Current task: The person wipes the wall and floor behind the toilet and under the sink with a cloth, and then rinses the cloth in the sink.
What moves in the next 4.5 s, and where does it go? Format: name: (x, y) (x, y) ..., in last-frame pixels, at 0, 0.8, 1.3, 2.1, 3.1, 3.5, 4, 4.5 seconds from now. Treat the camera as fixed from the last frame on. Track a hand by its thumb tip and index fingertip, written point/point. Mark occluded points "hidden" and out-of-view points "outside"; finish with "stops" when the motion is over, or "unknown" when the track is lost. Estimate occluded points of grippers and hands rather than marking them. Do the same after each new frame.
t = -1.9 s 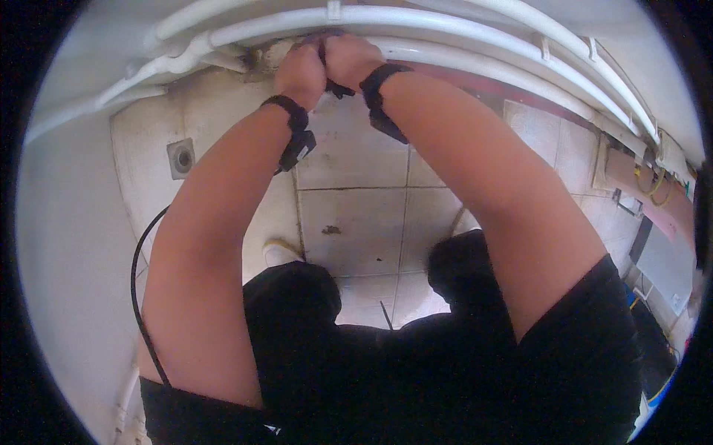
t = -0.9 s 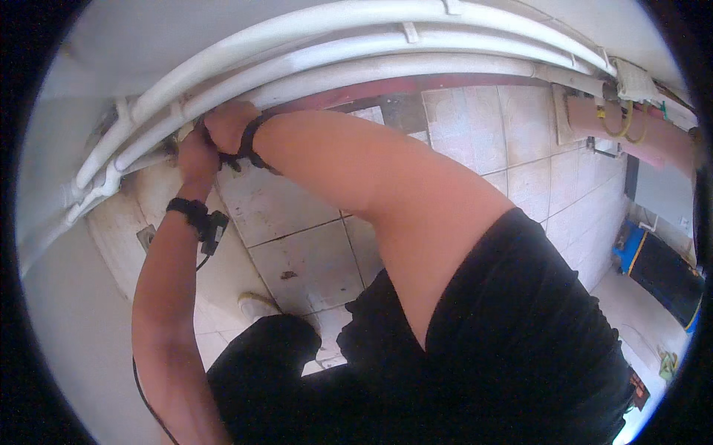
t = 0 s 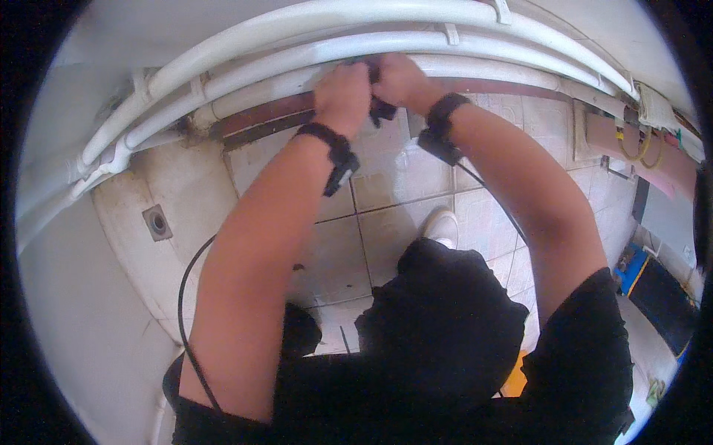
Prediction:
purple cloth with black trim: (377, 89) (256, 98) (419, 74) (468, 85) (247, 113) (332, 86) (481, 86) (419, 79)
left hand: (359, 79)/(356, 82) (271, 104)/(260, 92) (423, 84)/(409, 72) (462, 72)/(454, 72) (255, 111)/(244, 100) (335, 89)/(326, 76) (477, 75)/(471, 70) (411, 74)/(406, 68)
right hand: (366, 80)/(366, 71) (269, 90)/(270, 91) (430, 82)/(425, 77) (470, 69)/(465, 65) (257, 102)/(258, 99) (347, 83)/(344, 80) (480, 77)/(479, 65) (425, 72)/(419, 62)

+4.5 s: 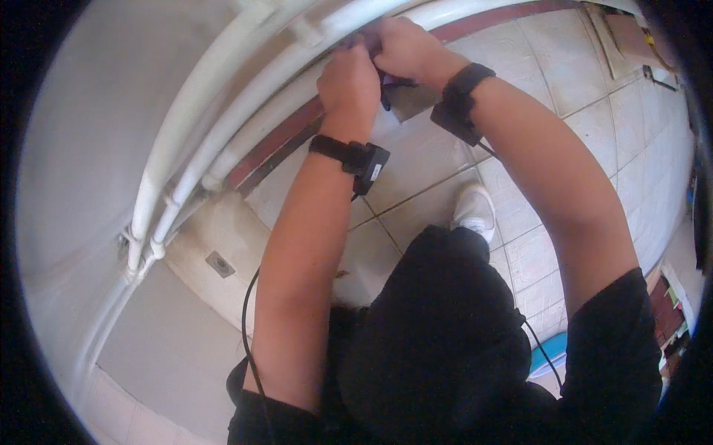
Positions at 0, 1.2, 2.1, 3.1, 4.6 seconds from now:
purple cloth with black trim: (377, 60) (248, 147) (484, 15) (493, 17) (503, 38)
left hand: (365, 61)/(359, 55) (256, 144)/(247, 137) (484, 13)/(474, 7) (495, 15)/(486, 7) (491, 23)/(488, 21)
right hand: (376, 52)/(367, 42) (246, 138)/(251, 133) (490, 11)/outside (498, 6)/(492, 2) (501, 14)/(495, 10)

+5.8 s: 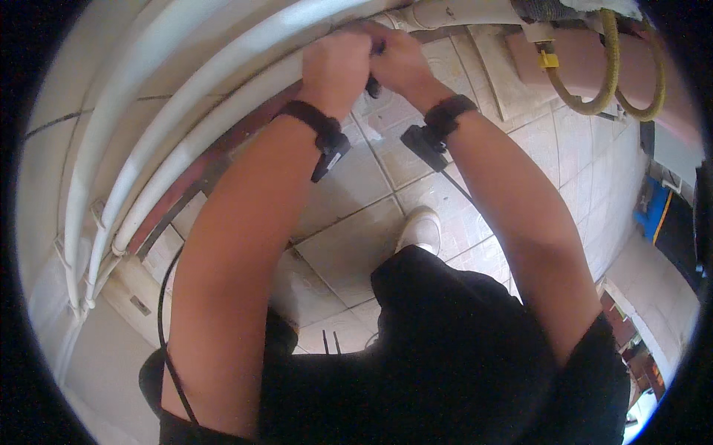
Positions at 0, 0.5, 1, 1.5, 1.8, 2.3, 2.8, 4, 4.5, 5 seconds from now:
purple cloth with black trim: (373, 58) (287, 83) (371, 48) (296, 70) (276, 86) (360, 43) (344, 71) (392, 38) (383, 28) (406, 73)
left hand: (355, 52)/(353, 52) (281, 85)/(271, 85) (367, 86)/(354, 41) (291, 95)/(260, 65) (289, 111)/(260, 76) (335, 90)/(329, 64) (313, 46)/(332, 50) (396, 37)/(394, 30) (392, 36)/(395, 25) (400, 74)/(393, 52)
right hand: (361, 50)/(359, 40) (282, 81)/(292, 74) (380, 32)/(389, 27) (312, 55)/(312, 50) (290, 89)/(287, 72) (372, 35)/(369, 38) (352, 56)/(357, 55) (372, 59)/(385, 41) (369, 53)/(383, 37) (406, 53)/(393, 55)

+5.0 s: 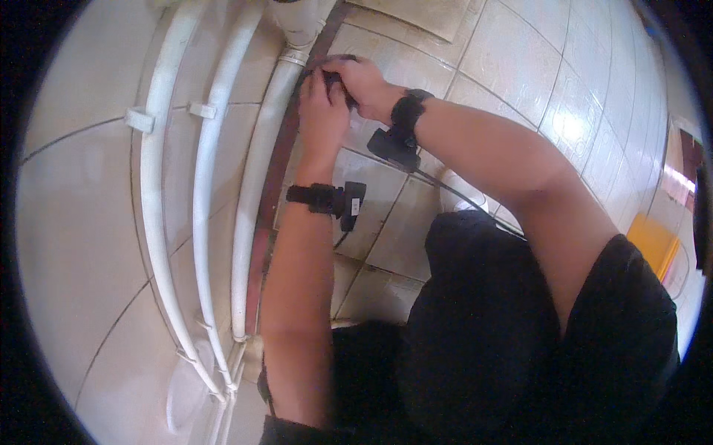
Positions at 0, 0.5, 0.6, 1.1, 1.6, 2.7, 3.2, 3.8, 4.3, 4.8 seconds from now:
purple cloth with black trim: (336, 79) (309, 102) (300, 79) (299, 72) (289, 68) (322, 103) (295, 71) (293, 52) (305, 56) (294, 62)
left hand: (330, 86)/(313, 74) (305, 92)/(296, 85) (306, 80)/(295, 72) (308, 86)/(294, 71) (296, 80)/(285, 69) (313, 99)/(313, 84) (302, 85)/(295, 71) (293, 46)/(267, 28) (309, 53)/(285, 40) (266, 75)/(287, 57)
right hand: (321, 66)/(317, 74) (309, 104)/(300, 92) (303, 94)/(296, 82) (298, 85)/(296, 70) (291, 71)/(295, 70) (313, 84)/(320, 93) (288, 66)/(303, 77) (307, 22)/(306, 34) (311, 35)/(313, 40) (277, 81)/(301, 19)

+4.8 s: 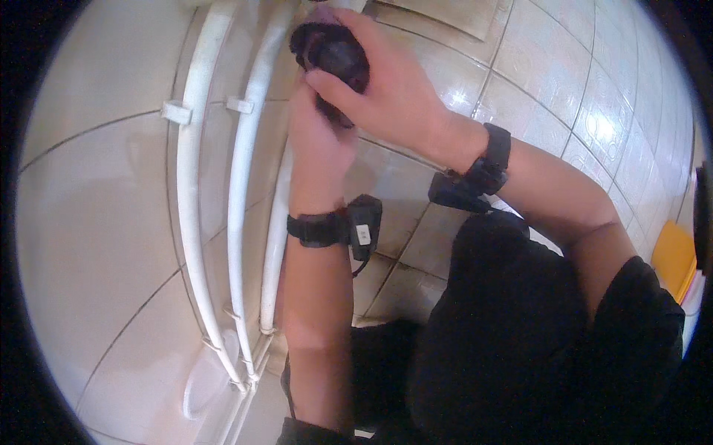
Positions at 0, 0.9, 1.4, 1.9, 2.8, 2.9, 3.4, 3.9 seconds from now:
purple cloth with black trim: (332, 60) (275, 79) (369, 120) (405, 7) (374, 41) (384, 53) outside outside
left hand: (305, 71)/(325, 55) (262, 90)/(290, 58) (334, 128)/(361, 118) (352, 155)/(364, 138) (376, 168)/(379, 156) (382, 167)/(386, 155) (396, 155)/(404, 146) (396, 152)/(402, 144)
right hand: (317, 77)/(336, 18) (244, 102)/(247, 65) (356, 131)/(365, 87) outside (354, 29)/(357, 21) (366, 36)/(372, 30) (415, 2)/outside outside

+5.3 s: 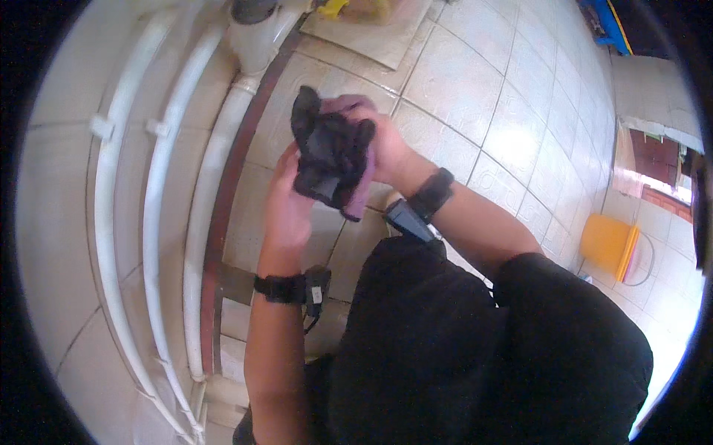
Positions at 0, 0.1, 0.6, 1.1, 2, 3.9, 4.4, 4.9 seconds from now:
purple cloth with black trim: (334, 150) (336, 145) (300, 146) (298, 153) (300, 143) (307, 126) (331, 129) (366, 111)
left hand: (288, 156)/(305, 141) (291, 154)/(310, 135) (266, 160)/(263, 133) (254, 140)/(259, 122) (249, 161)/(266, 130) (280, 113)/(284, 115) (297, 118)/(299, 104) (338, 100)/(320, 90)
right hand: (344, 117)/(324, 107) (359, 110)/(328, 97) (328, 110)/(298, 104) (329, 140)/(321, 118) (339, 92)/(296, 69) (309, 143)/(305, 122) (361, 132)/(337, 123) (399, 113)/(410, 88)

